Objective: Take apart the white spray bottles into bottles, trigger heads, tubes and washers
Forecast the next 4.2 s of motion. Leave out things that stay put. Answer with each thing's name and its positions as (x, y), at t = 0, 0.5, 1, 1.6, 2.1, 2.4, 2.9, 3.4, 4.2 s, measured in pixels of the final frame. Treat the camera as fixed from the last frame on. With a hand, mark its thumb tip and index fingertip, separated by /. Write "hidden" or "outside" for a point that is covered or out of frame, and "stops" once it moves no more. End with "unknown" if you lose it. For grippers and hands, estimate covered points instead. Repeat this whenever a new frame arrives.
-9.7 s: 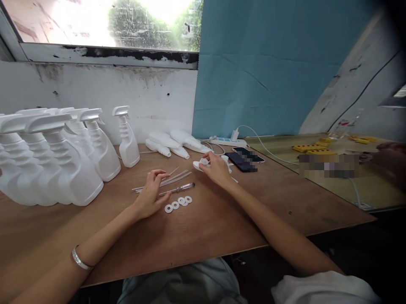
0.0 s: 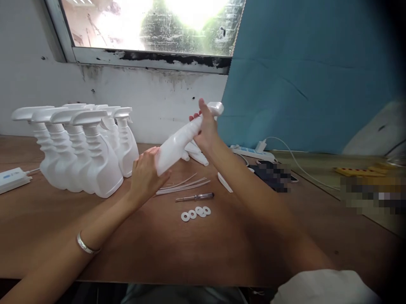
white plastic bottle: (174, 148) (183, 173) (176, 174) (162, 139) (161, 149) stops
white trigger head: (214, 110) (248, 157) (252, 160) (193, 134) (168, 151) (199, 163) (228, 180) (221, 188) (220, 190)
thin white tube: hidden hidden hidden hidden hidden hidden (166, 178) (168, 183) (168, 187)
left hand: (167, 171)/(161, 150) (162, 164)/(166, 168) (157, 172)/(168, 174) (151, 172)/(158, 174) (155, 176)/(156, 175) (161, 174)/(161, 172) (193, 192)/(195, 189) (191, 200)/(195, 198) (190, 202)/(193, 201)
right hand: (200, 103)/(200, 111) (232, 152)/(230, 157) (226, 164)/(222, 163) (182, 138)/(185, 136) (169, 149)/(174, 151) (189, 168)/(192, 164) (205, 184)/(210, 184) (199, 199)/(203, 190) (197, 201)/(199, 190)

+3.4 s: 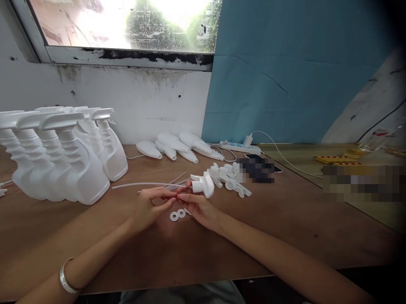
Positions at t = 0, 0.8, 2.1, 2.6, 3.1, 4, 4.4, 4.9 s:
white trigger head: (204, 185) (203, 187) (201, 188) (202, 189) (201, 197) (205, 205) (203, 207) (202, 208)
thin white tube: (151, 184) (151, 188) (152, 190) (153, 189) (157, 185) (172, 174) stops
left hand: (175, 199)/(179, 197) (174, 201)/(178, 200) (172, 201)/(173, 205) (174, 202)/(173, 206) (164, 194)/(165, 195) (176, 201)/(174, 203) stops
right hand: (183, 197)/(187, 188) (181, 200)/(184, 189) (179, 202)/(184, 192) (179, 204)/(184, 193) (178, 202)/(184, 195) (178, 205)/(184, 198) (178, 206)/(183, 201) (178, 207)/(181, 201)

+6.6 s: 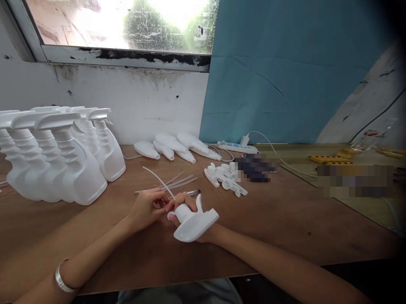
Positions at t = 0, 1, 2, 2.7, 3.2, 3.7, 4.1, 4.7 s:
white trigger head: hidden (188, 244) (183, 244) (178, 220) stops
thin white tube: hidden (157, 185) (163, 183) (180, 169) (185, 170) stops
left hand: (172, 204)/(165, 209) (168, 204)/(168, 205) (159, 196)/(159, 201) (162, 196)/(165, 200) (167, 197)/(168, 200) (167, 199)/(165, 206) (170, 202)/(169, 203) (175, 202)/(170, 203)

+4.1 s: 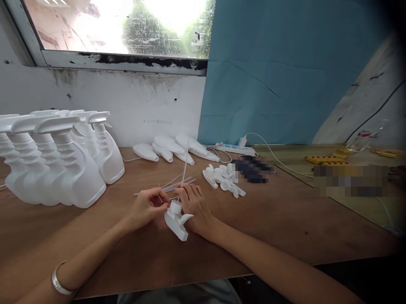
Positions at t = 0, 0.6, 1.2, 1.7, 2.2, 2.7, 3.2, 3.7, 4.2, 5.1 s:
white trigger head: (176, 221) (176, 222) (167, 217) (157, 208) (158, 206) (159, 205) (159, 204) (160, 203) (162, 202) (159, 207)
thin white tube: (185, 171) (184, 171) (194, 171) (198, 195) (198, 195) (198, 194) (199, 194) (199, 196) (200, 195) (198, 192)
left hand: (168, 204)/(167, 205) (173, 204)/(169, 205) (170, 205)/(170, 202) (170, 203)/(169, 193) (172, 205)/(169, 194) (172, 200)/(165, 196) (173, 200)/(165, 197) (173, 200)/(165, 197) (173, 194)/(167, 194) (169, 196)/(166, 198)
right hand: (178, 198)/(176, 196) (178, 198)/(176, 196) (178, 202)/(175, 198) (170, 208)/(172, 205) (170, 206)/(171, 203) (173, 203)/(174, 203) (174, 201)/(174, 206) (175, 201)/(172, 203) (176, 198)/(174, 201) (180, 194)/(172, 193)

